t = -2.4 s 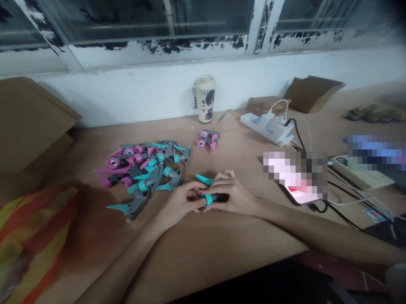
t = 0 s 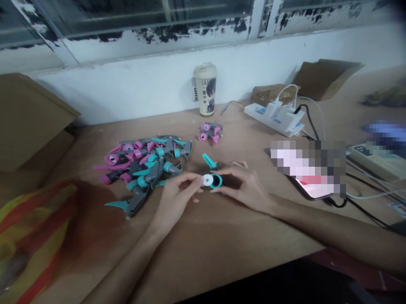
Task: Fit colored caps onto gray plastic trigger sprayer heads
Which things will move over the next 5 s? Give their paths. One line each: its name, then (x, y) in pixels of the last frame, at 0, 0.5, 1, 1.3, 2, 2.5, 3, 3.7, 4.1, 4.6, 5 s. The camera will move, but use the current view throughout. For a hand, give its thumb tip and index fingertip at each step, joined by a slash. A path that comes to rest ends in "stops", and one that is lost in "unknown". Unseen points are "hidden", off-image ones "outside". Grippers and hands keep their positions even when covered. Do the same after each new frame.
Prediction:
gray sprayer head with teal cap: (214, 177) (214, 183) (216, 183) (215, 181) (215, 185) (216, 179) (192, 150) (183, 147) stops
gray sprayer head with pink cap: (209, 136) (209, 136) (209, 136) (209, 136) (209, 136) (209, 136) (209, 136) (204, 137) (205, 140) (222, 180) (218, 190)
left hand: (203, 179)/(205, 183) (209, 187)/(205, 189) (210, 190)/(209, 192) (213, 190)/(212, 194) (212, 193)/(217, 192) (211, 194)/(214, 193) (201, 188)/(201, 200) (204, 188)/(205, 194) (204, 189)/(205, 193) (206, 184)/(205, 176) (210, 193)/(208, 183)
right hand: (214, 190)/(213, 176) (213, 196)/(211, 181) (215, 193)/(212, 183) (215, 192)/(212, 182) (216, 198)/(212, 185) (217, 190)/(214, 178) (184, 160)/(182, 149) (197, 134)/(195, 130) (201, 143)/(197, 135) (215, 186)/(210, 175) (210, 203)/(202, 188)

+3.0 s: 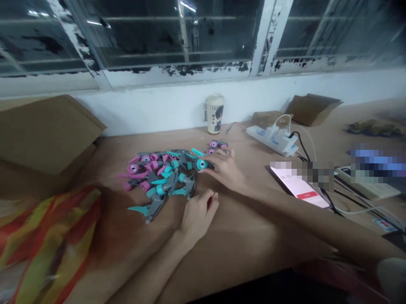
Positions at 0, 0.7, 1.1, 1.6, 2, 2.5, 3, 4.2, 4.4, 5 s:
gray sprayer head with teal cap: (203, 163) (193, 160) stops
gray sprayer head with pink cap: (216, 150) (213, 152) (213, 155) (231, 192) (228, 200) (229, 200) (229, 201) (231, 193) (230, 195) (231, 196)
left hand: (215, 196)/(214, 208) (217, 196)/(216, 203) (216, 198)/(217, 202) (219, 193)/(217, 186) (222, 201)/(219, 193) (224, 200)/(220, 193) (223, 201)/(220, 196) (216, 188)/(217, 193) (221, 194)/(218, 199) (221, 198)/(220, 197)
right hand: (201, 171)/(199, 162) (209, 150)/(207, 146) (211, 157)/(207, 150) (227, 195)/(222, 186) (222, 210)/(216, 196) (222, 210)/(219, 197) (222, 206)/(220, 200) (225, 199)/(223, 186) (225, 204)/(222, 188) (226, 203)/(222, 189)

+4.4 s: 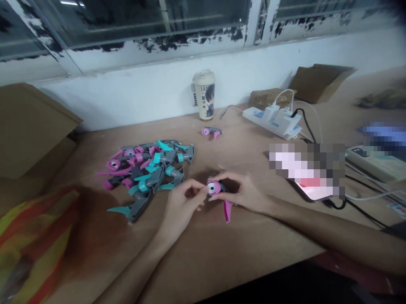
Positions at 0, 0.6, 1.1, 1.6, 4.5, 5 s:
gray sprayer head with pink cap: (220, 189) (221, 191) (222, 191) (221, 191) (201, 160) (201, 160)
gray sprayer head with pink cap: (211, 132) (211, 132) (211, 132) (211, 132) (211, 131) (229, 197)
left hand: (208, 189)/(207, 195) (209, 194)/(209, 192) (207, 193)/(208, 193) (210, 193)/(210, 193) (202, 191)/(205, 188) (217, 197)/(216, 188)
right hand: (213, 200)/(210, 183) (215, 200)/(210, 184) (213, 199)/(209, 185) (213, 199)/(210, 185) (203, 133)/(208, 131) (219, 217)/(218, 191)

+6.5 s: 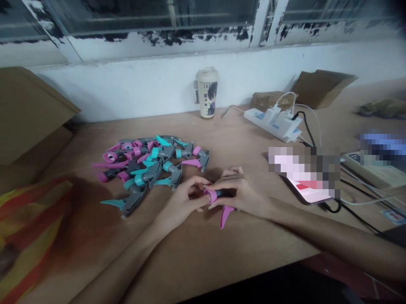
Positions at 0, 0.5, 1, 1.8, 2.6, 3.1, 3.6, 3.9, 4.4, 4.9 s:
left hand: (213, 199)/(211, 188) (215, 199)/(212, 187) (213, 197)/(212, 188) (210, 199)/(212, 193) (210, 191)/(212, 183) (215, 190)/(212, 185) (215, 195)/(213, 190) (215, 197)/(213, 191) (215, 195)/(213, 190) (212, 194)/(213, 186)
right hand: (210, 207)/(205, 193) (210, 202)/(207, 196) (211, 208)/(208, 196) (208, 210)/(207, 202) (211, 202)/(207, 195) (213, 196)/(210, 185) (212, 202)/(212, 198) (212, 203)/(212, 200) (211, 202)/(209, 197) (211, 200)/(208, 197)

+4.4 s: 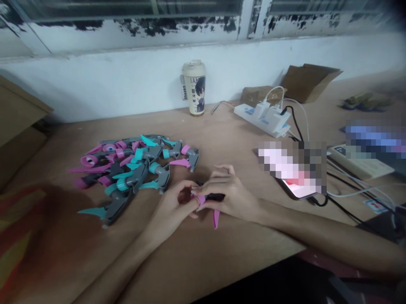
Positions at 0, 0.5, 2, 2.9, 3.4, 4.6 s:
gray sprayer head with pink cap: (210, 199) (209, 201) (207, 186) (209, 190) (209, 189) (206, 181)
left hand: (203, 198)/(202, 192) (201, 197)/(202, 188) (191, 185)/(193, 189) (196, 193)/(196, 193) (197, 190)/(198, 189) (196, 195)/(198, 182)
right hand: (200, 206)/(198, 200) (200, 203)/(197, 200) (201, 196)/(200, 181) (200, 198)/(197, 185) (200, 197)/(195, 183) (202, 188)/(201, 174)

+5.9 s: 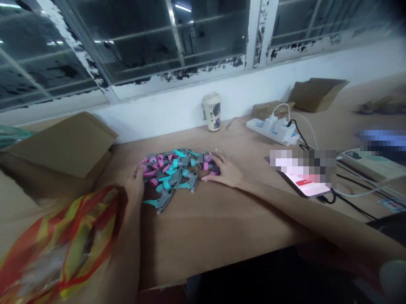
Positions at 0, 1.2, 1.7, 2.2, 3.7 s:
pile of pink and teal sprayer heads: (173, 172) (191, 168) (194, 160) (192, 164) (178, 160)
left hand: (141, 167)/(138, 166) (152, 152)/(150, 151) unknown
right hand: (205, 181)/(210, 154) (207, 196)/(208, 163) (214, 178)/(216, 153) (204, 149)/(213, 142) (192, 138)/(196, 134)

